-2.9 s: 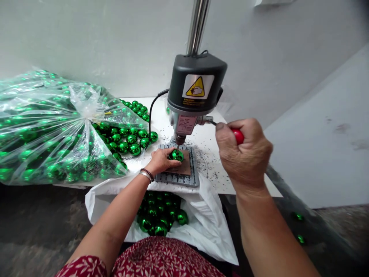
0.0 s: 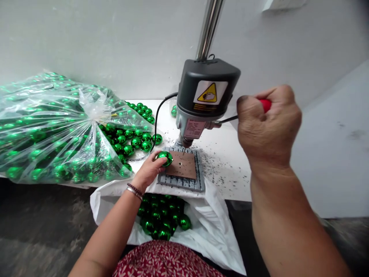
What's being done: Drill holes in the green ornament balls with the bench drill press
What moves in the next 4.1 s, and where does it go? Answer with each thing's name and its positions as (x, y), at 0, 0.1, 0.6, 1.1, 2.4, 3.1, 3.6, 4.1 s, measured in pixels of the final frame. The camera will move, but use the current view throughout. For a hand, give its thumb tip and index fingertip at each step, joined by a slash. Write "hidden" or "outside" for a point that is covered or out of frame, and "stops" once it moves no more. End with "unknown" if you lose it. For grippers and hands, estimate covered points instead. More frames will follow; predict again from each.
drill press lever with red knob: (264, 105) (264, 106) (262, 109) (263, 109) (262, 112) (260, 122) (254, 135) (246, 147)
green ornament ball: (165, 158) (168, 158) (177, 159) (181, 158) (182, 160) (182, 160) (182, 160) hidden
left hand: (167, 158)/(165, 153) (173, 162)/(169, 152) (178, 166)/(177, 151) (184, 163)/(179, 151) (185, 166)/(182, 155) stops
right hand: (242, 100)/(250, 106) (241, 99)/(250, 105) (240, 101)/(250, 108) (243, 102)/(252, 108) (242, 104)/(252, 111) (240, 114)/(248, 120) (238, 124)/(242, 130) (233, 138)/(236, 143)

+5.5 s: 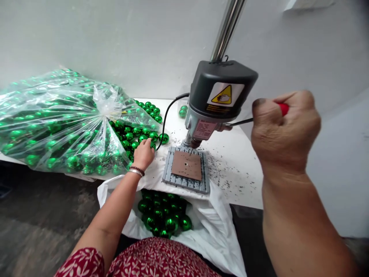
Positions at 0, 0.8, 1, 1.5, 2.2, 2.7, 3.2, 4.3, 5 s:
drill press lever with red knob: (282, 109) (283, 112) (282, 113) (282, 110) (281, 91) (279, 114) (268, 141) (276, 127) (284, 109)
green ornament ball: hidden (162, 148) (171, 156) (186, 157) (193, 160) (192, 161) (192, 161) (190, 160) (166, 222)
left hand: (153, 148)/(152, 140) (156, 146)/(162, 148) (171, 153)/(170, 152) (185, 159)/(182, 153) (191, 165)/(186, 154) (192, 165)/(186, 156) (191, 166)/(186, 155) (192, 167)/(187, 157) (157, 138)/(161, 132)
right hand: (257, 102)/(265, 109) (259, 104)/(265, 111) (260, 102)/(263, 110) (259, 99)/(273, 109) (259, 87)/(280, 97) (260, 105)/(270, 114) (253, 131)/(254, 138) (256, 118)/(256, 127) (258, 99)/(266, 107)

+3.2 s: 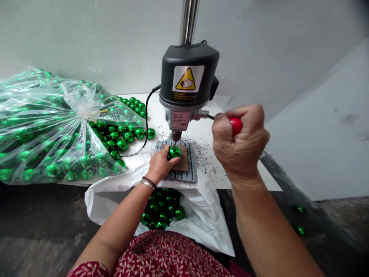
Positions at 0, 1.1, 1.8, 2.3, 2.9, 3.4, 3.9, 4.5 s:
drill press lever with red knob: (235, 125) (240, 109) (246, 90) (248, 91) (246, 94) (246, 93) (245, 69) (249, 81)
green ornament ball: (174, 153) (171, 153) (146, 219) hidden hidden hidden hidden hidden
green ornament ball: (150, 134) (150, 134) (150, 134) (153, 134) (148, 143) (168, 151) (173, 152) (174, 153)
left hand: (178, 158)/(172, 148) (178, 159)/(174, 150) (142, 135)/(146, 128) (154, 138)/(154, 133) (146, 139)/(148, 141) (171, 152)/(168, 145) (177, 157)/(173, 146) (178, 157)/(174, 149)
right hand: (220, 116)/(223, 123) (221, 103)/(225, 111) (223, 82)/(232, 91) (225, 82)/(231, 91) (225, 85)/(231, 91) (227, 85)/(236, 91) (225, 65)/(241, 74) (225, 76)/(238, 82)

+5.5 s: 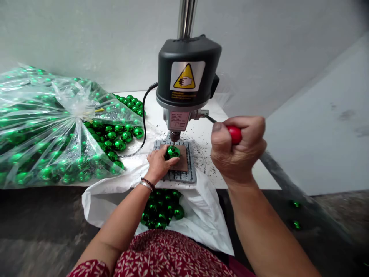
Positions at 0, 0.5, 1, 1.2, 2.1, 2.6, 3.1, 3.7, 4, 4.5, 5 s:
drill press lever with red knob: (234, 135) (225, 146) (247, 94) (248, 92) (250, 94) (251, 83) (246, 58) (249, 65) (248, 100) (236, 130) (229, 142)
green ornament ball: (173, 153) (173, 153) (170, 155) (168, 173) hidden hidden hidden hidden hidden hidden hidden
green ornament ball: (138, 132) (138, 132) (138, 132) (138, 132) (137, 130) (163, 149) (167, 151) (173, 153) stops
left hand: (176, 158)/(171, 149) (177, 158)/(172, 149) (176, 162)/(173, 151) (167, 170)/(166, 154) (142, 132)/(137, 128) (166, 151)/(163, 146) unknown
right hand: (216, 126)/(220, 129) (211, 137)/(214, 139) (224, 87)/(231, 97) (223, 83)/(231, 92) (225, 85)/(231, 94) (228, 74)/(236, 83) (227, 55)/(240, 66) (225, 62)/(240, 71) (228, 89)/(235, 97) (221, 119)/(225, 124) (216, 133)/(218, 136)

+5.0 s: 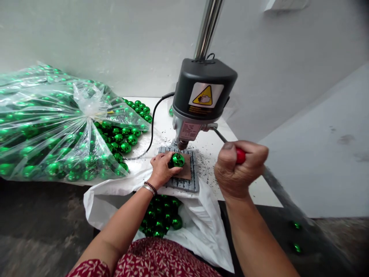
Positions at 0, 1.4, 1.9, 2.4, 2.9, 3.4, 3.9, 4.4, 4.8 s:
drill press lever with red knob: (239, 155) (261, 96) (260, 96) (262, 101) stops
green ornament ball: hidden hidden (154, 153) (156, 155) (164, 160) (170, 158) (172, 157) (172, 156) (175, 157)
left hand: (180, 169)/(177, 156) (128, 150)/(128, 147) (152, 151)/(155, 145) (151, 150)/(161, 154) (163, 157)/(164, 152) (176, 161)/(172, 154) (176, 161)/(174, 151) (177, 158)/(174, 149) (181, 161)/(177, 151)
right hand: (227, 146)/(228, 149) (238, 89)/(243, 96) (238, 88)/(247, 97) (240, 92)/(247, 101) (238, 91)/(249, 102) (241, 87)/(250, 100) (241, 90)/(255, 99) stops

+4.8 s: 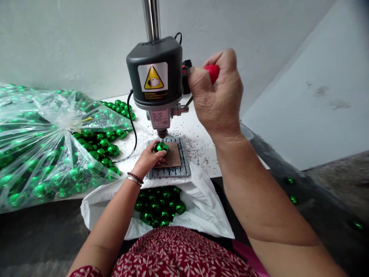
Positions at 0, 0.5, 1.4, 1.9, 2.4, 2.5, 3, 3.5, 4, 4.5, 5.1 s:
drill press lever with red knob: (211, 73) (213, 87) (208, 128) (205, 137) (214, 82) (213, 81) (215, 82) (214, 88) (213, 90) (213, 92) (213, 101)
green ornament ball: (161, 149) (165, 151) (165, 151) (165, 151) (164, 154) (162, 161) hidden hidden hidden hidden hidden
green ornament ball: (114, 151) (114, 151) (114, 151) (114, 151) (114, 151) (114, 151) (121, 148) (128, 146) (154, 152) (159, 149) (165, 151)
left hand: (167, 152)/(163, 142) (171, 156)/(167, 145) (170, 157)/(166, 146) (170, 157)/(166, 147) (169, 161)/(165, 150) (167, 169)/(165, 155) (116, 150)/(117, 146) (132, 147)/(129, 142) (158, 150)/(158, 147) (164, 153)/(159, 143) (170, 157)/(165, 143)
right hand: (191, 66)/(206, 73) (193, 79)/(206, 86) (195, 121)/(197, 125) (192, 132)/(195, 132) (195, 78)/(202, 87) (195, 72)/(202, 81) (193, 79)/(201, 82) (194, 83)/(202, 86) (196, 86)/(204, 90) (194, 87)/(204, 91) (194, 95)/(203, 97)

